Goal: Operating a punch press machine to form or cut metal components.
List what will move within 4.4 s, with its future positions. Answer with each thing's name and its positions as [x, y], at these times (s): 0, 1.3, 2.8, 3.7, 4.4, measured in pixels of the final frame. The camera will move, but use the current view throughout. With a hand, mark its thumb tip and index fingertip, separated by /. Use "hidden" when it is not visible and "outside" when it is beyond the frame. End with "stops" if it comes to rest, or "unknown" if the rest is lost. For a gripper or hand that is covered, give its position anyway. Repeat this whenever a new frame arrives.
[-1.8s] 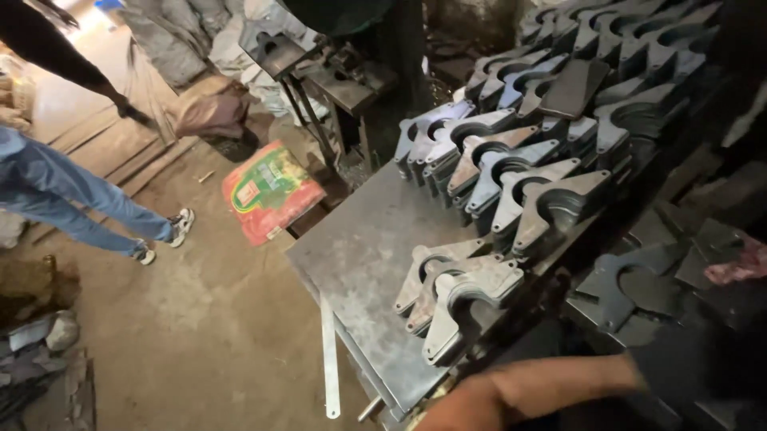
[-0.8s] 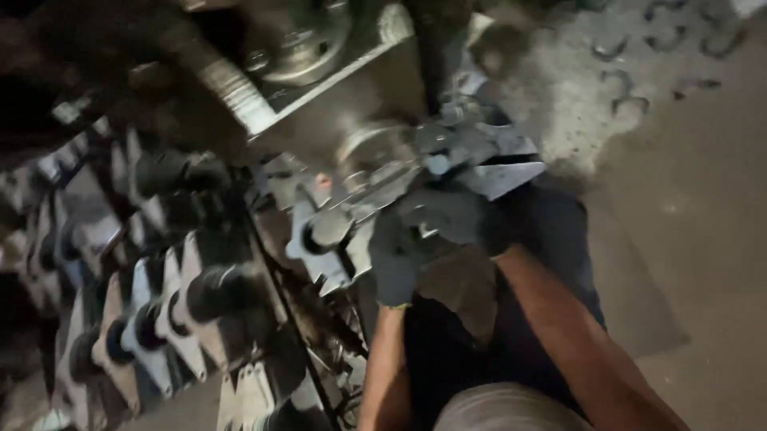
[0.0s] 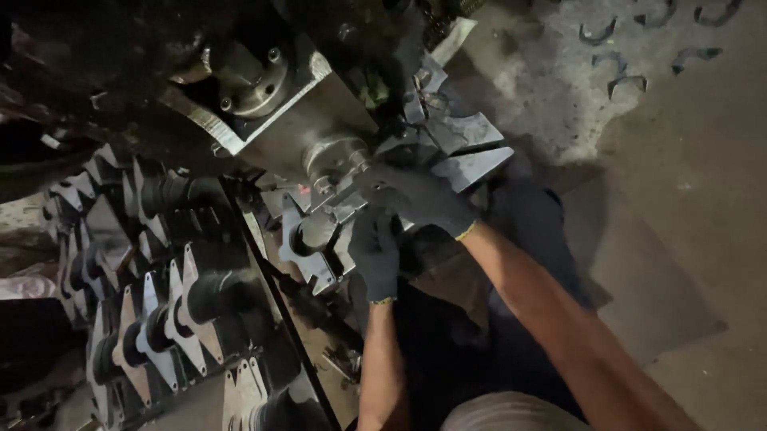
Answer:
blue notched metal plate: [294, 245] [294, 245] [294, 226] [349, 207] [363, 188]
left hand: [382, 225]/[377, 214] [362, 197]/[354, 206] [291, 235]/[290, 240] [355, 224]/[365, 221] [365, 204]/[341, 180]
right hand: [383, 208]/[372, 191] [393, 168]/[388, 154] [436, 143]/[431, 133] [384, 204]/[383, 210] [400, 174]/[392, 177]

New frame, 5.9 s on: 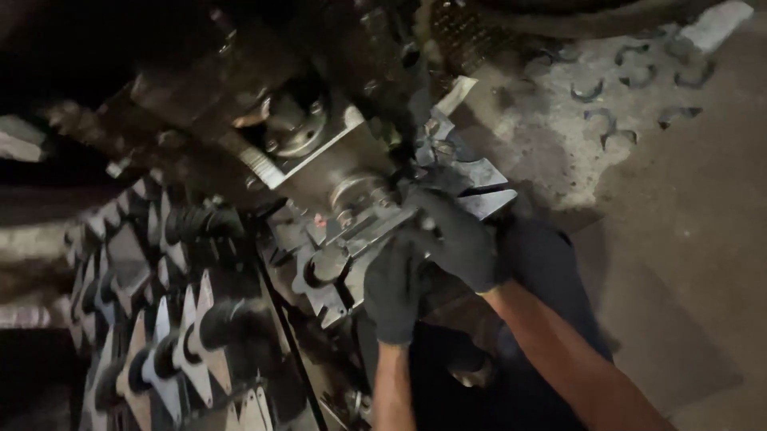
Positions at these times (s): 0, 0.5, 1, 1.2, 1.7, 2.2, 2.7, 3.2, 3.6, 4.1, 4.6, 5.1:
blue notched metal plate: [413, 204] [384, 214] [399, 202] [394, 199] [391, 212] hidden hidden hidden hidden hidden hidden hidden
grey-blue notched metal plate: [304, 278] [304, 278] [304, 278] [304, 278] [304, 278] [313, 264] [362, 242] [361, 237] [365, 233] [375, 244] [416, 199] [415, 197]
left hand: [404, 258]/[397, 239] [397, 232]/[384, 211] [377, 238]/[371, 240] [373, 238]/[370, 239] [366, 240]/[368, 252] [318, 276]/[308, 270] [363, 248]/[369, 255] [363, 257]/[372, 255] [365, 265]/[350, 255] [377, 246]/[374, 243] [397, 268]/[391, 245] [393, 261]/[387, 246]
right hand: [402, 236]/[403, 203] [413, 231]/[414, 205] [425, 211]/[417, 196] [415, 212]/[407, 197] [411, 212]/[409, 195] [458, 182]/[462, 169] [391, 258]/[385, 258] [383, 238]/[383, 251] [398, 216]/[391, 239] [421, 216]/[402, 212] [410, 248]/[398, 242] [408, 247]/[396, 240]

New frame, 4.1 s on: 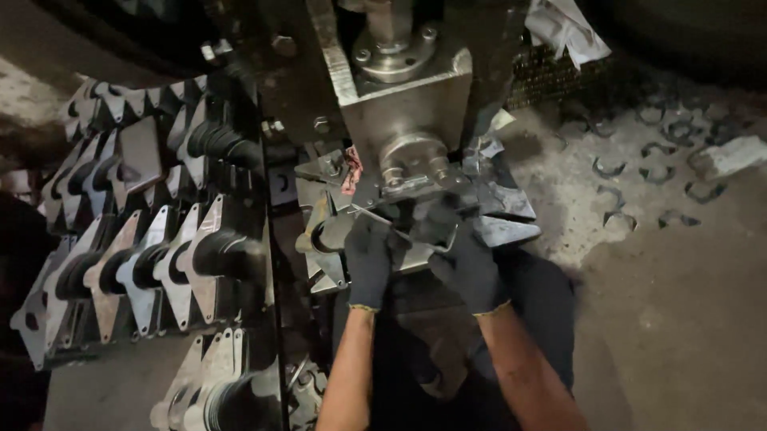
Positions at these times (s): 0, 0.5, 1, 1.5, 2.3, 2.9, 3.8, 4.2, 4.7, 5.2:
grey-blue notched metal plate: [401, 232] [454, 205] [453, 204] [446, 201] [423, 205] [425, 208] hidden hidden hidden hidden
yellow-stained notched metal plate: [309, 243] [309, 243] [309, 243] [309, 243] [309, 243] [309, 243] [342, 260] [389, 234] [387, 227] [415, 227]
left hand: [399, 235]/[398, 231] [410, 262]/[412, 239] [408, 255]/[407, 239] [437, 218]/[451, 189] [399, 230]/[391, 225] [392, 226]/[388, 216] [331, 240]/[316, 254] [383, 242]/[391, 257] [389, 253]/[396, 254] [406, 243]/[393, 208]
right hand: [459, 222]/[441, 211] [431, 249]/[423, 238] [428, 247]/[419, 237] [452, 227]/[458, 203] [448, 219]/[450, 204] [465, 213]/[461, 198] [459, 232]/[440, 228] [416, 256]/[409, 255] [412, 240]/[408, 245] [430, 245]/[422, 229]

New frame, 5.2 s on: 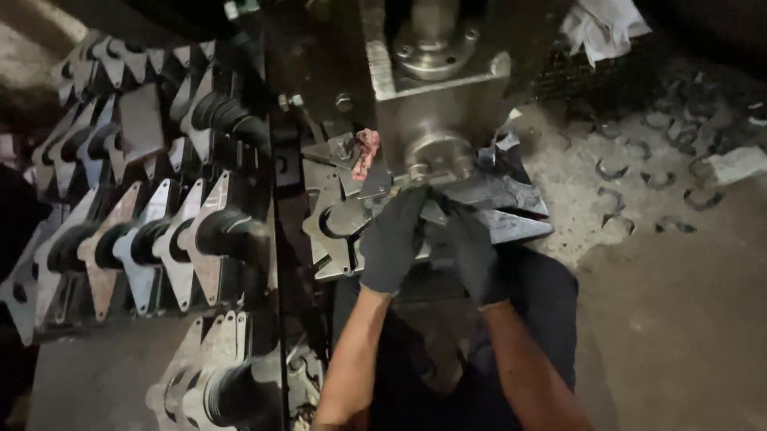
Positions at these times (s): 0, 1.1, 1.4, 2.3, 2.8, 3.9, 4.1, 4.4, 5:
yellow-stained notched metal plate: [429, 206] [463, 199] [465, 207] [433, 192] [443, 191] hidden hidden hidden hidden
brownish-grey notched metal plate: [316, 226] [316, 226] [316, 226] [316, 226] [316, 226] [329, 205] [353, 232] [403, 220] [397, 223]
left hand: [419, 222]/[408, 185] [411, 245]/[410, 234] [420, 248]/[419, 238] [410, 223]/[394, 206] [405, 218]/[400, 210] [318, 213]/[303, 225] [353, 224]/[339, 225] [396, 220]/[400, 235] [389, 249]/[384, 239]
right hand: [442, 225]/[434, 209] [435, 243]/[427, 228] [435, 231]/[442, 201] [456, 217]/[457, 198] [460, 209]/[462, 195] [530, 189]/[506, 192] [454, 244]/[454, 234] [430, 264]/[416, 232] [422, 226]/[417, 227]

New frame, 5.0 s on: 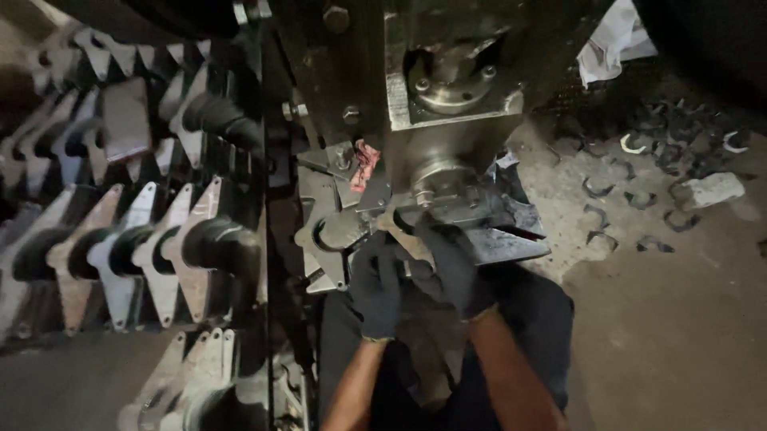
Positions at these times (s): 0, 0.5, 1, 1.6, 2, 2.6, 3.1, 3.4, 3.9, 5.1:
brownish-grey notched metal plate: [399, 227] [414, 223] [464, 211] [479, 212] [454, 208] [445, 208] [447, 214] [442, 213] hidden hidden
grey notched metal plate: [309, 237] [309, 237] [309, 237] [309, 237] [309, 237] [309, 237] [309, 237] [309, 237] [331, 215] [424, 227]
left hand: [388, 253]/[384, 242] [419, 234]/[419, 212] [407, 264]/[408, 246] [447, 259]/[453, 241] [452, 234]/[448, 200] [415, 226]/[406, 225] [418, 222]/[409, 224] [389, 228]/[386, 217] [319, 215]/[304, 224] [408, 254]/[397, 236]
right hand: [425, 233]/[419, 234] [476, 220]/[463, 205] [438, 243]/[431, 237] [451, 254]/[480, 218] [471, 239]/[495, 216] [474, 218]/[480, 203] [466, 216]/[476, 206] [465, 213]/[487, 196] [513, 226]/[520, 207] [433, 267]/[462, 221]

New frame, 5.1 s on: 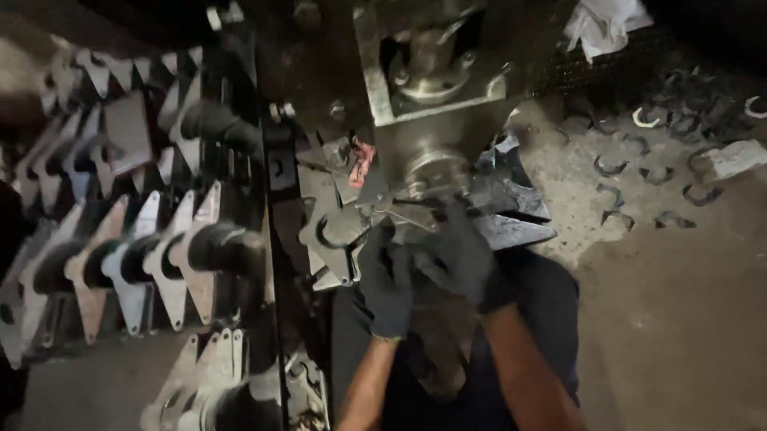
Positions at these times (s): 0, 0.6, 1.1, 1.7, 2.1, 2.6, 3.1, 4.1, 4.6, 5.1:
grey notched metal plate: [405, 218] [392, 228] [452, 205] [440, 217] [454, 192] [422, 200] [427, 199] hidden hidden hidden
grey notched metal plate: [313, 236] [313, 236] [313, 236] [313, 236] [313, 236] [313, 236] [313, 236] [320, 224] [391, 228] [393, 218]
left hand: [394, 246]/[382, 230] [372, 216]/[378, 212] [393, 248]/[394, 232] [400, 255]/[400, 242] [450, 216]/[467, 188] [399, 229]/[388, 214] [401, 218]/[395, 214] [302, 222]/[292, 230] [386, 240]/[380, 250] [390, 240]/[393, 238]
right hand: [416, 256]/[440, 210] [472, 223]/[452, 200] [428, 246]/[426, 226] [420, 237]/[426, 217] [459, 231]/[470, 208] [440, 223]/[453, 204] [448, 206]/[455, 189] [503, 208]/[507, 189] [418, 274]/[395, 242] [416, 233]/[416, 236]

